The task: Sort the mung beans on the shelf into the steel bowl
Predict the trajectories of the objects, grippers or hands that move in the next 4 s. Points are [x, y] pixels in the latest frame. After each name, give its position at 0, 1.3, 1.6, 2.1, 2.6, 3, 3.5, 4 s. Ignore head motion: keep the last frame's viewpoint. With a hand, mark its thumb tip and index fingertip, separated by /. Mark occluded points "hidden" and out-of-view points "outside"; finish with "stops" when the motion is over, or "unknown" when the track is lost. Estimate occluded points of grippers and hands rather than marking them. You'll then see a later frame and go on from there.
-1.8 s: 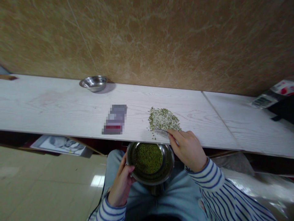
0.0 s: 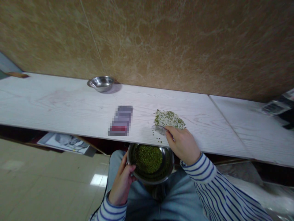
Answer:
steel bowl with mung beans: [151, 163] [158, 165] [161, 167] [167, 170] [168, 171] [169, 171] [173, 173] [178, 174]
small knife: [162, 130] [161, 150] [179, 143] [205, 135] [188, 138] [177, 127] [198, 123] [198, 135]
left hand: [134, 164]/[130, 149] [140, 165]/[137, 149] [143, 169]/[140, 153] [152, 169]/[147, 155] [152, 169]/[147, 155] [153, 169]/[148, 155] [158, 170]/[152, 156] [161, 171]/[154, 156]
right hand: [167, 133]/[165, 129] [170, 154]/[164, 150] [186, 149]/[182, 143] [212, 140]/[209, 134] [195, 137]/[188, 135] [183, 125]/[178, 123] [204, 126]/[201, 122] [205, 140]/[201, 134]

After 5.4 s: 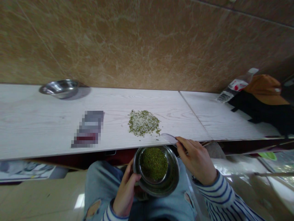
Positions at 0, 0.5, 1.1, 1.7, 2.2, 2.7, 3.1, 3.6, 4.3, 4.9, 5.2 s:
right hand: [179, 145]/[175, 139] [178, 144]/[174, 137] [178, 144]/[175, 138] [177, 145]/[173, 139] [179, 141]/[176, 136] [179, 137]/[175, 132] [175, 138]/[171, 133] [177, 142]/[173, 136] [176, 143]/[171, 137] stops

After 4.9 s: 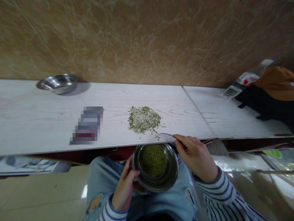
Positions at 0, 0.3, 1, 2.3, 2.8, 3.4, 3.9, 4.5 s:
small knife: [169, 138] [169, 136] [169, 129] [160, 134] [152, 135] [152, 142] [163, 136] [173, 143]
left hand: [138, 169]/[134, 155] [138, 169]/[133, 155] [138, 169]/[133, 154] [135, 168]/[131, 153] [134, 168]/[131, 153] [135, 168]/[132, 152] [141, 168]/[136, 152] [136, 177]/[132, 158]
right hand: [177, 142]/[173, 136] [177, 141]/[173, 135] [175, 133]/[171, 127] [168, 137]/[163, 132] [159, 136]/[154, 131] [159, 139]/[154, 138] [171, 139]/[166, 134] [183, 150]/[178, 143]

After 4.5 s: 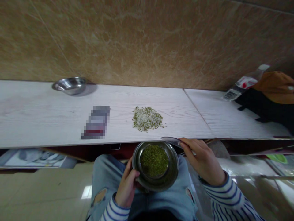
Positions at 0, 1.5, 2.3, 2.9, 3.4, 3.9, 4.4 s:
small knife: [174, 141] [171, 125] [169, 114] [161, 121] [156, 121] [156, 127] [160, 128]
right hand: [183, 146]/[178, 140] [175, 129]/[173, 124] [175, 117]/[173, 114] [167, 124]/[165, 121] [161, 122]/[158, 120] [163, 128]/[159, 125] [166, 130]/[162, 127]

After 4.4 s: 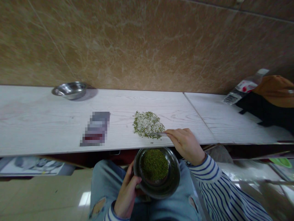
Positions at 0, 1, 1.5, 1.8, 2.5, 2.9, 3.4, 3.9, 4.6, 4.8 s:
steel bowl with mung beans: [157, 172] [157, 172] [158, 172] [158, 172] [159, 171] [159, 171] [158, 171] [150, 169] [156, 169] [160, 169]
small knife: [161, 134] [164, 138] [167, 138] [169, 137] [169, 141] [166, 140] [162, 141] [151, 139] [156, 143] [161, 140]
left hand: [140, 176]/[134, 160] [141, 176]/[136, 160] [141, 176]/[136, 160] [142, 176]/[137, 160] [143, 176]/[138, 159] [143, 177]/[138, 159] [141, 176]/[136, 160] [134, 174]/[129, 158] [139, 172]/[136, 155] [143, 172]/[139, 154]
right hand: [168, 136]/[164, 133] [172, 141]/[167, 137] [176, 141]/[171, 137] [178, 141]/[173, 137] [177, 143]/[172, 140] [174, 143]/[170, 139] [172, 143]/[167, 140] [158, 140]/[153, 137] [165, 142]/[160, 140] [169, 141]/[164, 138]

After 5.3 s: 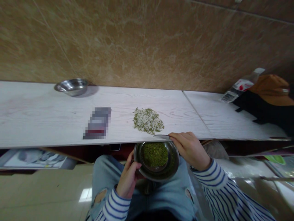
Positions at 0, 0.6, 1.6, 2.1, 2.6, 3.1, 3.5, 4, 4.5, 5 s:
small knife: [165, 136] [156, 125] [166, 130] [166, 133] [169, 133] [168, 134] [169, 135] [170, 136] [168, 136] [167, 137]
right hand: [172, 140]/[168, 136] [161, 126]/[157, 124] [171, 131]/[167, 129] [173, 135]/[169, 132] [176, 135]/[172, 132] [176, 135]/[172, 132] [176, 136]/[172, 134] [178, 138]/[173, 135] [176, 138]/[171, 135] [174, 138]/[170, 135]

